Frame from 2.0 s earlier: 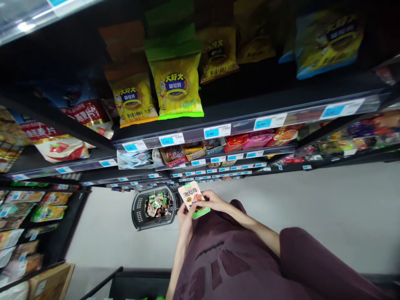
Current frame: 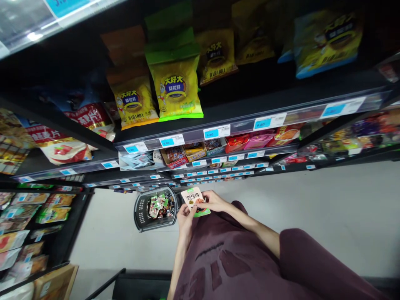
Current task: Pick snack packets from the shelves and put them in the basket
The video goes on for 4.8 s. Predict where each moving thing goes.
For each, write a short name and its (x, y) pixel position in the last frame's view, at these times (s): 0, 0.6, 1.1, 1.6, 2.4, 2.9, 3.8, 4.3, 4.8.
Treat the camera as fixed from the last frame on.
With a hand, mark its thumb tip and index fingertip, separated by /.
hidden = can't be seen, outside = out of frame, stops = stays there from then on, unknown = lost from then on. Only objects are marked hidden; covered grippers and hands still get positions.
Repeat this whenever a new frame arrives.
left hand: (196, 206)/(193, 203) (197, 205)/(195, 202) (195, 203)/(196, 208) (194, 201)/(196, 205) (192, 200)/(194, 203) (191, 199)/(194, 201) (193, 200)/(195, 199) (194, 198)/(196, 198) (197, 201)/(196, 196)
right hand: (198, 206)/(199, 204) (197, 200)/(198, 201) (198, 198)/(197, 201) (199, 197)/(199, 201) (197, 199)/(196, 202) (196, 198)/(197, 203) (197, 198)/(197, 203) (198, 202)/(198, 203) (198, 194)/(198, 202)

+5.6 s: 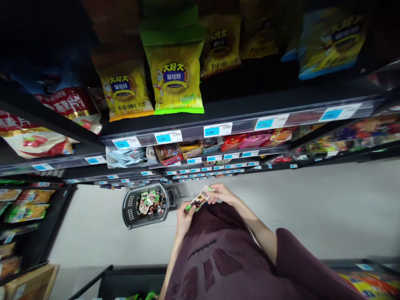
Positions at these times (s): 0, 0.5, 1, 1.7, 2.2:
white and green snack packet: (200, 199) (232, 169) (230, 163) hidden hidden
right hand: (207, 193)/(205, 194) (236, 176)/(237, 172) (231, 165)/(231, 163) (231, 161)/(231, 160) (215, 183)/(215, 182)

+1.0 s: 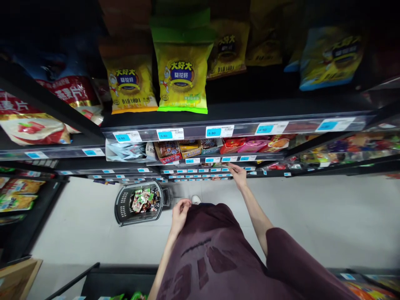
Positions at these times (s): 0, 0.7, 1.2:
right hand: (229, 168)/(229, 165) (228, 163)/(228, 162) (211, 184)/(211, 184)

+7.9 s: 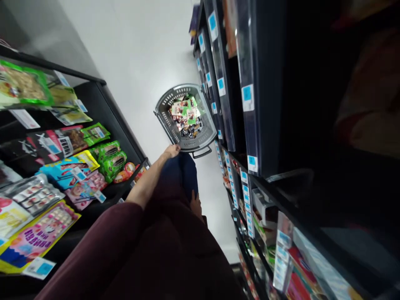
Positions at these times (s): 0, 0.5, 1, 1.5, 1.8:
white and green snack packet: (192, 115) (192, 115) (192, 115) (196, 114) (192, 125)
left hand: (178, 151)/(180, 150) (182, 141)/(184, 140) unknown

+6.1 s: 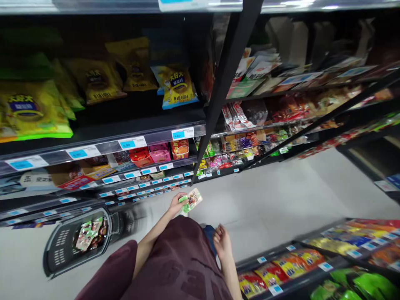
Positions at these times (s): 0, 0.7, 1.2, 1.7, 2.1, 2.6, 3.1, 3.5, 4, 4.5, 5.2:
white and green snack packet: (191, 200) (212, 216) (206, 208) (204, 205) (203, 205) (196, 202) stops
left hand: (189, 201)/(188, 197) (206, 223)/(206, 214) (208, 218)/(206, 206) (207, 214)/(205, 204) (206, 215)/(206, 206) (201, 209)/(200, 204) (201, 209)/(201, 202) (198, 210)/(198, 201) (199, 212)/(199, 205) unknown
right hand: (221, 226)/(222, 233) (216, 214)/(213, 214) (210, 213)/(208, 211) (208, 215)/(207, 213) (208, 216)/(207, 215) (202, 218)/(200, 214) (218, 220)/(208, 227) (209, 229)/(200, 238) (198, 221)/(194, 225) stops

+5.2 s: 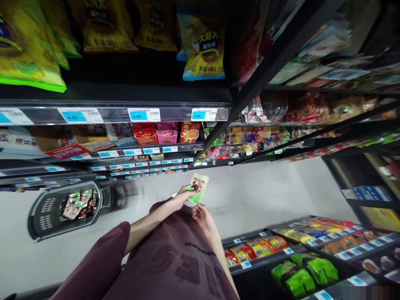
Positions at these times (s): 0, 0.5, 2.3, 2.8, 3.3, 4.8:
white and green snack packet: hidden hidden (161, 162) (172, 180) (189, 192) (196, 192)
white and green snack packet: (198, 187) (198, 188) (200, 211) (197, 204) (210, 194) (208, 203)
left hand: (199, 194)/(198, 189) (200, 194)/(199, 190) (166, 170)/(154, 163) (167, 193)/(161, 181) (180, 202)/(184, 186) (183, 203)/(190, 187)
right hand: (198, 204)/(197, 208) (198, 204)/(197, 207) (203, 207)/(202, 204) (201, 203)/(202, 201) (214, 193)/(214, 193) (207, 217)/(213, 201)

